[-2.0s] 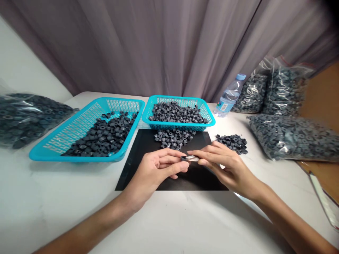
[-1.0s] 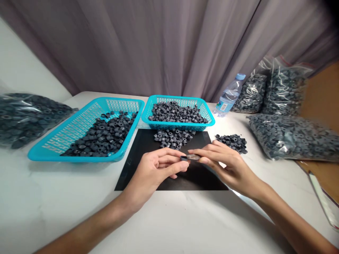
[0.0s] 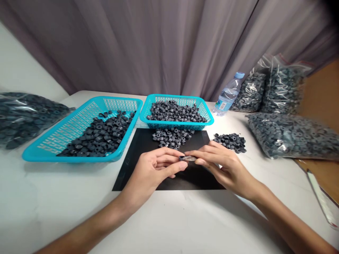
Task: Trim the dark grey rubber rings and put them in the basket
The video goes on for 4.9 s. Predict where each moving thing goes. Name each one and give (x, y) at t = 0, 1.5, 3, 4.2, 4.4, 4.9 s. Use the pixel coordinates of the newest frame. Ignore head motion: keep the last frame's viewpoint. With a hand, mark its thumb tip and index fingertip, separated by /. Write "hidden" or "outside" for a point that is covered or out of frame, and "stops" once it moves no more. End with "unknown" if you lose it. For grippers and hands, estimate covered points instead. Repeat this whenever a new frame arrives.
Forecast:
pink-handled thread snips: (192, 159) (196, 151) (195, 144) (205, 139) stops
left hand: (189, 164)/(184, 159) (189, 162)/(188, 157) (151, 133)/(152, 126) (181, 159)/(183, 149) (180, 154)/(182, 147) (174, 148)/(178, 147)
right hand: (199, 163)/(187, 157) (190, 152)/(192, 153) (196, 146)/(183, 144) (201, 138)/(195, 148) stops

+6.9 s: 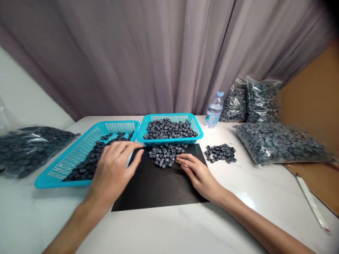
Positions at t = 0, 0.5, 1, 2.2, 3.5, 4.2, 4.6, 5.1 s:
pink-handled thread snips: (181, 164) (187, 167) (190, 158) (186, 163) (191, 160) (186, 162) (186, 159) (183, 166)
dark grey rubber ring: hidden hidden hidden hidden hidden hidden (161, 165) (169, 172)
left hand: (143, 152)/(143, 149) (168, 178)/(170, 172) (171, 176)/(174, 172) (172, 170)/(182, 168) (169, 165)/(173, 172) (113, 143)/(111, 141) (160, 167)/(164, 164) (171, 174)/(172, 170)
right hand: (183, 166)/(173, 162) (185, 166)/(171, 172) (189, 157)/(181, 163) (187, 158)/(191, 179) (188, 161)/(186, 165) (188, 163)/(181, 156) (188, 162)/(179, 158) (183, 169)/(172, 175)

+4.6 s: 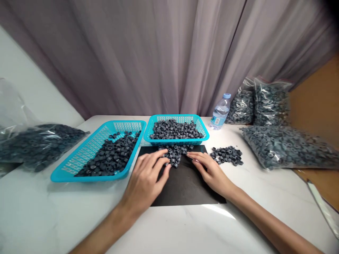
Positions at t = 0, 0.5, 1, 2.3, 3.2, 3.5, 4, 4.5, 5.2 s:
pink-handled thread snips: (192, 159) (190, 165) (190, 163) (203, 156) (202, 153) (202, 156) (195, 166) stops
dark grey rubber ring: (167, 163) (176, 170) (177, 172) (182, 177) hidden hidden hidden hidden hidden
joined pair of dark grey rubber rings: hidden hidden hidden hidden (198, 164) (196, 168) (186, 179) (185, 179) (180, 176)
left hand: (167, 165)/(170, 163) (178, 173)/(179, 169) (177, 176)/(178, 172) (184, 182)/(186, 177) (130, 146)/(128, 148) (161, 158)/(155, 142) (185, 187)/(184, 167) (184, 186)/(187, 172) (180, 181)/(185, 176)
right hand: (194, 162)/(185, 157) (190, 168)/(178, 173) (193, 165)/(185, 163) (194, 162)/(197, 162) (200, 159)/(197, 159) (198, 165)/(195, 161) (188, 172)/(188, 173) (187, 173)/(188, 174) (186, 174)/(188, 174)

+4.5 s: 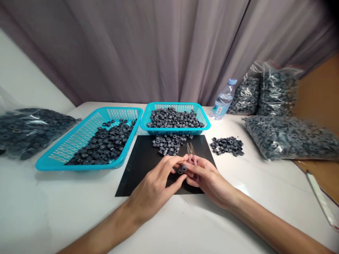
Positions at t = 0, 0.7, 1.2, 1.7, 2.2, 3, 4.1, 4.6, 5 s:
pink-handled thread snips: (193, 157) (194, 157) (194, 157) (197, 156) (200, 152) (196, 157) (199, 145) (193, 149) (193, 148)
joined pair of dark grey rubber rings: (182, 169) (177, 167) (178, 168) (178, 165) (176, 163) (180, 166) (180, 167) (106, 114) hidden
left hand: (182, 177)/(185, 162) (178, 171)/(183, 166) (177, 172)/(188, 166) (177, 166)/(179, 164) (177, 165)/(178, 159) (180, 166)/(182, 158) (181, 167)/(184, 162) (109, 120)/(103, 113) (111, 128)/(105, 125)
right hand: (185, 163)/(186, 164) (184, 164)/(186, 164) (184, 167)/(186, 163) (183, 165)/(190, 161) (189, 155)/(191, 160) (184, 169)/(185, 163) (200, 147)/(196, 150) (196, 150)/(188, 141) (196, 149)/(188, 140)

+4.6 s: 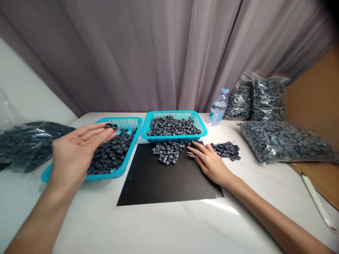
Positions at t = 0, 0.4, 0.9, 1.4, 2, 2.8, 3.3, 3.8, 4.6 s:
pink-handled thread snips: (193, 155) (193, 154) (193, 154) (190, 163) (194, 164) (193, 166) (190, 168) stops
dark grey rubber ring: hidden hidden hidden (174, 170) (181, 173) (181, 172) (180, 174) stops
left hand: (114, 131)/(108, 125) (114, 138)/(109, 136) (156, 157)/(159, 154) (175, 173)/(180, 168) (178, 176)/(183, 172) (179, 175)/(178, 172) (179, 178)/(181, 172) (180, 178)/(181, 173) (181, 177)/(184, 170)
right hand: (196, 156)/(188, 148) (195, 155)/(187, 146) (196, 156)/(186, 148) (190, 164)/(179, 172) (183, 174)/(186, 171) stops

